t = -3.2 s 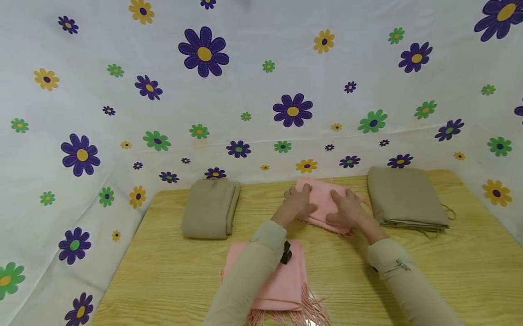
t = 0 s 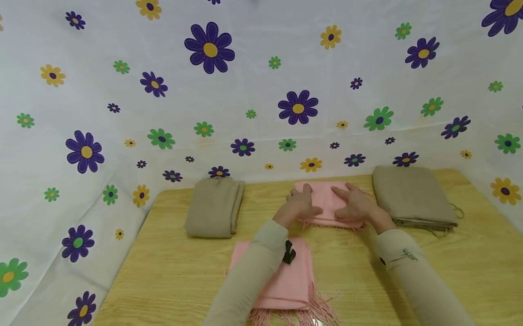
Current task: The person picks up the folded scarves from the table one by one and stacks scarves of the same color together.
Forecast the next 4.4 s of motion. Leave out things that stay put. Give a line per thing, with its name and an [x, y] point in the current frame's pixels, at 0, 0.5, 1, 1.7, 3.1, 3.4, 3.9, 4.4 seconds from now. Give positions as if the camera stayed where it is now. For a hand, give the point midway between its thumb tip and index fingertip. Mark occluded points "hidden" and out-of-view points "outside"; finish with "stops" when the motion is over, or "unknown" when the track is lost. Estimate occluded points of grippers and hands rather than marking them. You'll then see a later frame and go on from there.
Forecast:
left hand: [305, 197] [303, 191] [303, 194] [295, 191] [306, 189] [302, 190] [307, 194] [307, 195]
right hand: [323, 198] [323, 193] [322, 194] [324, 192] [326, 187] [328, 186] [327, 189] [332, 188]

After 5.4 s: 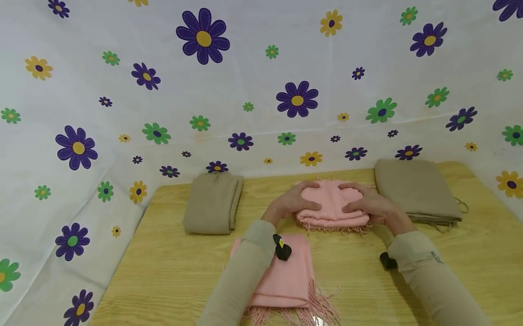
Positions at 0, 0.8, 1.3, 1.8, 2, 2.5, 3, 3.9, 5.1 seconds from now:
folded pink fringed scarf: [331, 203] [328, 201] [324, 200] [318, 201] [313, 204] [306, 210] [294, 221] [287, 228] [274, 244]
left hand: [309, 194] [304, 192] [299, 190] [291, 190] [287, 192] [280, 198] [268, 209] [263, 215] [250, 227]
right hand: [327, 194] [325, 194] [320, 192] [315, 193] [311, 195] [304, 201] [294, 212] [289, 218] [279, 234]

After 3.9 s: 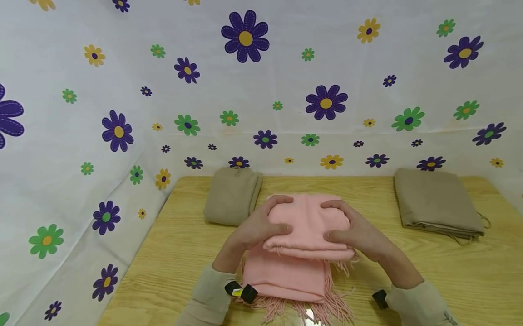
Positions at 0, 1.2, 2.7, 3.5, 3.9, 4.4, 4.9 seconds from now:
folded pink fringed scarf: [307, 225] [294, 239] [286, 256] stops
left hand: [284, 210] [272, 220] [262, 238] [259, 241] [259, 243] [257, 240] [257, 239]
right hand: [310, 216] [300, 229] [292, 248] [297, 247] [297, 252] stops

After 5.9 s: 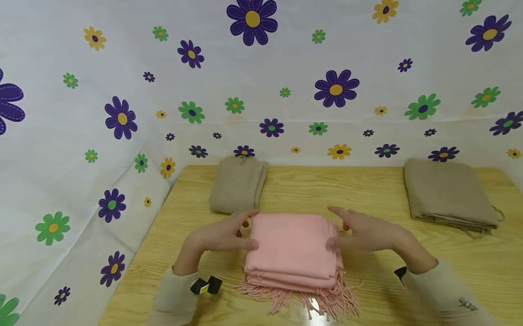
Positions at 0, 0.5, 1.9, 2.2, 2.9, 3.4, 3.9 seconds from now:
small folded beige scarf: [239, 186] [239, 186] [245, 186] [250, 185] [265, 185] [269, 185] [272, 185]
left hand: [250, 221] [226, 190] [229, 181] [237, 182] [250, 183] [253, 182] [256, 182]
right hand: [313, 219] [277, 184] [261, 183] [258, 186] [269, 186] [273, 187] [276, 187]

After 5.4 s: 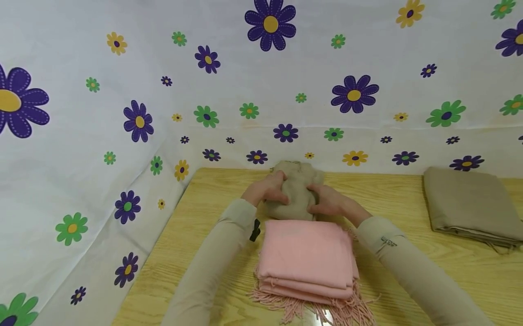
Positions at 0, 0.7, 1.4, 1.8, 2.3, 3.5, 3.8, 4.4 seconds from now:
small folded beige scarf: [293, 190] [299, 191] [305, 191] [310, 192] [317, 192] [333, 194] [335, 194] [342, 197]
left hand: [278, 188] [282, 187] [289, 187] [293, 187] [301, 189] [317, 191] [317, 190] [321, 191]
right hand: [297, 195] [301, 195] [307, 196] [312, 197] [320, 197] [331, 191] [332, 190] [334, 187]

